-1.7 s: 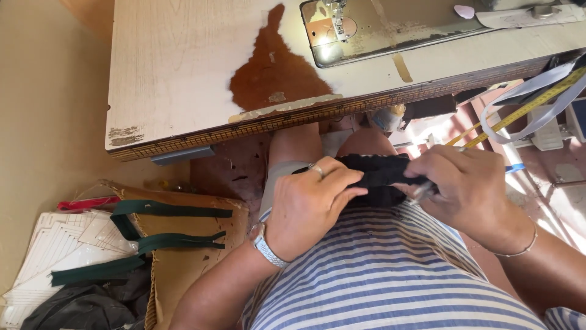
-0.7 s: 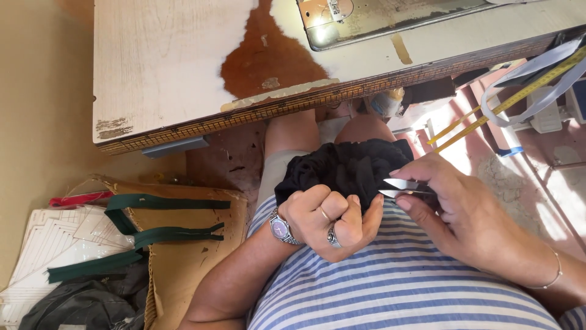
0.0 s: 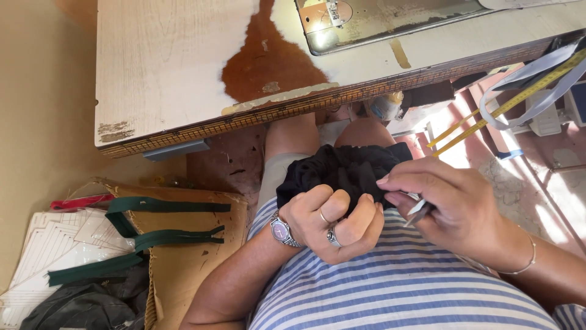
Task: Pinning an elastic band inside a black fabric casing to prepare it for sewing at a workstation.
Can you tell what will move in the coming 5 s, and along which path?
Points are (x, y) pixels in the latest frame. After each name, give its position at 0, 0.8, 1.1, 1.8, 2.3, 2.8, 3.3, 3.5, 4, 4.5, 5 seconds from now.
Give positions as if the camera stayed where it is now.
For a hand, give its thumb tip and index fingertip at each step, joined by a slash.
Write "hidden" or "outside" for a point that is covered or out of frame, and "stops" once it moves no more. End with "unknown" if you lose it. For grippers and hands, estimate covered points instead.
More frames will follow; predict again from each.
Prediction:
black fabric garment: (346, 172) (340, 174) (336, 173) (345, 177) (347, 177) (350, 177) (350, 173) (350, 177) (375, 164) (360, 171) (352, 172)
small metal thread snips: (419, 209) (421, 190) (396, 188) (438, 182) (428, 186) (427, 187) (420, 224) (411, 147) (445, 152) (432, 145) (442, 196)
left hand: (366, 208)/(378, 209) (357, 210)/(373, 213) (368, 210)/(374, 214) (364, 228)/(370, 230) (364, 229)/(373, 228) (366, 228)/(373, 229) (364, 221)/(371, 223) (347, 212)/(350, 216) (344, 172)/(318, 184) (362, 178)/(359, 195) (367, 183)/(370, 194)
right hand: (388, 195)/(386, 181) (381, 196)/(390, 190) (395, 172)/(392, 171) (393, 203)/(403, 200) (389, 214)/(395, 202) (391, 205)/(398, 201) (400, 201)/(391, 205) (400, 156)/(403, 148) (453, 136)/(429, 138) (401, 156)/(404, 137) (394, 201)/(403, 194)

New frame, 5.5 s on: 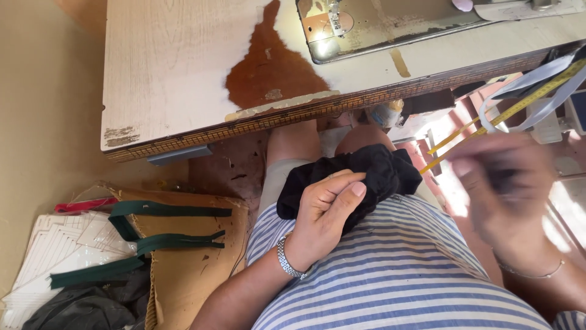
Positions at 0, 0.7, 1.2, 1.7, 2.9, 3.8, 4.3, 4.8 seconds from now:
small metal thread snips: (502, 180) (411, 188) (397, 211) (391, 204) (422, 204) (383, 223) (475, 160) (402, 143)
left hand: (362, 185)/(362, 200) (371, 190)/(372, 174) (342, 174)/(352, 167) (343, 178)/(351, 199) (336, 189)/(342, 209) (343, 187)/(351, 205) (333, 186)/(344, 205) (336, 185)/(346, 182)
right hand: (452, 164)/(458, 153) (383, 184)/(383, 182) (366, 216)/(373, 212) (371, 210)/(375, 200) (374, 206)/(380, 191) (372, 194)/(373, 187) (436, 155)/(429, 156) (403, 154)/(406, 143)

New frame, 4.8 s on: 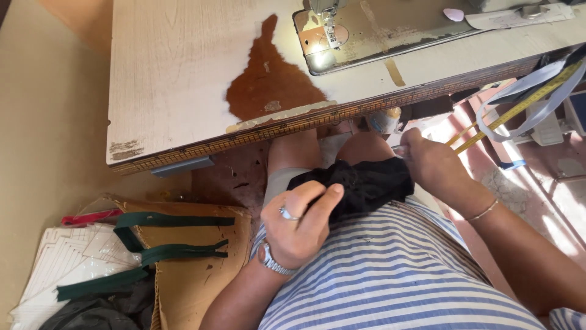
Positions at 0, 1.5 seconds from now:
small metal thread snips: (401, 149) (405, 191)
left hand: (335, 192)/(344, 189) (330, 207)/(344, 185)
right hand: (402, 161)/(405, 150) (380, 195)/(377, 198)

